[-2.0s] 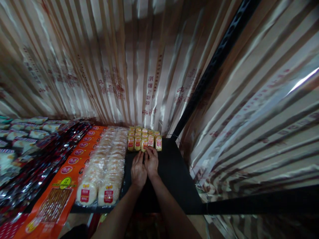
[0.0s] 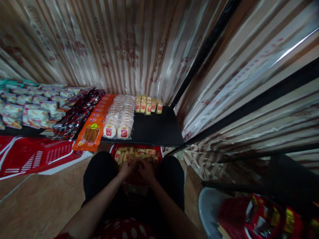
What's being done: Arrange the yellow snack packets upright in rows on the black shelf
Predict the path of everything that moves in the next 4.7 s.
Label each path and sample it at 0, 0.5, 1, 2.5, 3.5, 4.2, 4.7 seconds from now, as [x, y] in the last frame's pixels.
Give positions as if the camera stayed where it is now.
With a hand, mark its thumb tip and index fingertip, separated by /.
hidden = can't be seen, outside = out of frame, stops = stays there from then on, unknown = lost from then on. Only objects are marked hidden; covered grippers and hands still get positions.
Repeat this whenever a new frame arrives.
yellow snack packet with red label: hidden [136, 159] [143, 148] [155, 113] [155, 111] stops
left hand: [134, 165]/[135, 166] [136, 156]/[137, 157] [142, 143]/[145, 147] [154, 119]/[153, 115] [154, 117]/[154, 114] [154, 117]/[154, 115] [154, 127]/[157, 125]
right hand: [141, 166]/[137, 160] [146, 161]/[140, 152] [149, 152]/[147, 145] [159, 115]/[158, 112] [158, 116]/[159, 111] [158, 117]/[156, 111] [156, 127]/[153, 121]

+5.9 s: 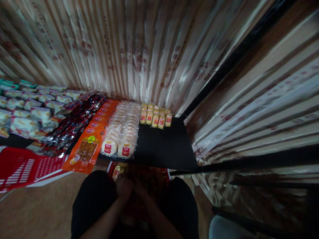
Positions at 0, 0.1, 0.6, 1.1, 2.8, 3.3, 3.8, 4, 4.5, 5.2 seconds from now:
yellow snack packet with red label: hidden hidden [129, 178] [146, 177] [145, 121] stops
left hand: [127, 178]/[127, 176] [127, 176]/[126, 175] [128, 183]/[127, 178] [144, 182]/[144, 174] [149, 131]/[147, 126] [148, 131]/[147, 127] [149, 132]/[149, 127] [151, 145]/[151, 139] [137, 190]/[138, 182] [120, 178]/[122, 175]

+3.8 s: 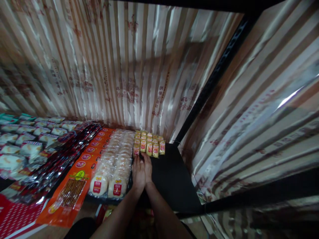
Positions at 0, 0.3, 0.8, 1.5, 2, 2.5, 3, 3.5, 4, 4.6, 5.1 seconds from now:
yellow snack packet with red label: hidden hidden hidden hidden [121, 228] outside [147, 224] [147, 188] [145, 160] [143, 152] [143, 153]
left hand: [141, 163]/[141, 157] [144, 180]/[144, 172] outside/[130, 237] [108, 232]/[110, 225] [115, 235]/[117, 222] outside [141, 218]/[140, 204] [143, 190]/[143, 179] [147, 168]/[145, 163] [146, 164]/[145, 159] [145, 164]/[145, 158]
right hand: [139, 164]/[138, 156] [145, 178]/[141, 169] outside/[125, 235] [114, 231]/[111, 221] [130, 234]/[128, 219] outside [150, 230]/[147, 221] [150, 194]/[149, 191] [147, 165]/[146, 164] [147, 161]/[145, 160] [146, 162]/[143, 159]

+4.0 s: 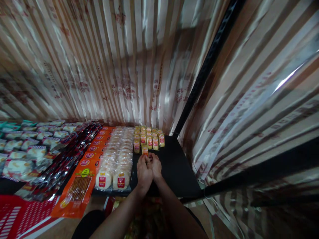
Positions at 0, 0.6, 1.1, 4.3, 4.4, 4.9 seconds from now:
yellow snack packet with red label: [146, 153] [143, 147] stops
yellow snack packet with red label: hidden hidden hidden [145, 218] [148, 216] [155, 196]
left hand: [147, 160]/[146, 156] [146, 156]/[146, 153] [146, 157]/[146, 151] [140, 236]/[142, 220] [144, 232]/[145, 219] [154, 205]/[154, 199]
right hand: [148, 157]/[147, 156] [147, 154]/[146, 153] [146, 155]/[144, 153] [149, 229]/[146, 226] [152, 230]/[149, 222] [162, 213]/[158, 200]

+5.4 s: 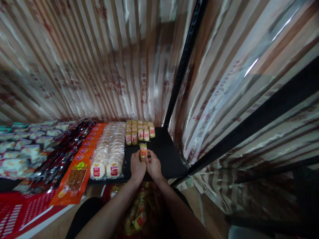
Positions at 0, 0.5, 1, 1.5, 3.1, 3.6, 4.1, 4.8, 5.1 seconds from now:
yellow snack packet with red label: [144, 152] [140, 140] stops
yellow snack packet with red label: hidden hidden hidden hidden hidden hidden hidden [133, 202] [140, 192]
left hand: [142, 157]/[141, 151] [142, 148]/[142, 144] [143, 148]/[144, 144] [143, 147]/[144, 142] [122, 218]/[124, 213] [127, 211]/[128, 205] [124, 206]/[124, 208] [126, 199]/[130, 198] [133, 192]/[137, 189]
right hand: [147, 157]/[145, 151] [144, 146]/[144, 141] [145, 147]/[144, 142] [144, 147]/[142, 141] [130, 217]/[125, 213] [132, 216]/[126, 208] [134, 215]/[130, 206] [141, 205]/[138, 195] [147, 193]/[145, 186]

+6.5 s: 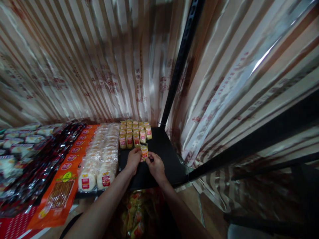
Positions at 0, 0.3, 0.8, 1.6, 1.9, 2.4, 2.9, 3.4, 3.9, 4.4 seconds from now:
yellow snack packet with red label: [144, 153] [140, 148] [146, 142] [143, 138] [142, 137] [142, 136] [141, 134] hidden hidden hidden
left hand: [142, 153]/[144, 150] [138, 149]/[140, 146] [144, 147]/[144, 141] [145, 153]/[144, 142] [147, 152]/[144, 142] [148, 152]/[145, 142] [148, 152]/[148, 142] [148, 151]/[148, 142] [148, 152]/[147, 142] [144, 155]/[144, 143]
right hand: [147, 158]/[146, 155] [143, 153]/[142, 152] [148, 146]/[148, 145] [146, 142]/[145, 138] [145, 140]/[144, 134] [143, 135]/[144, 131] [140, 133]/[143, 128] [140, 131]/[142, 126] [140, 130]/[142, 125] [142, 127]/[144, 124]

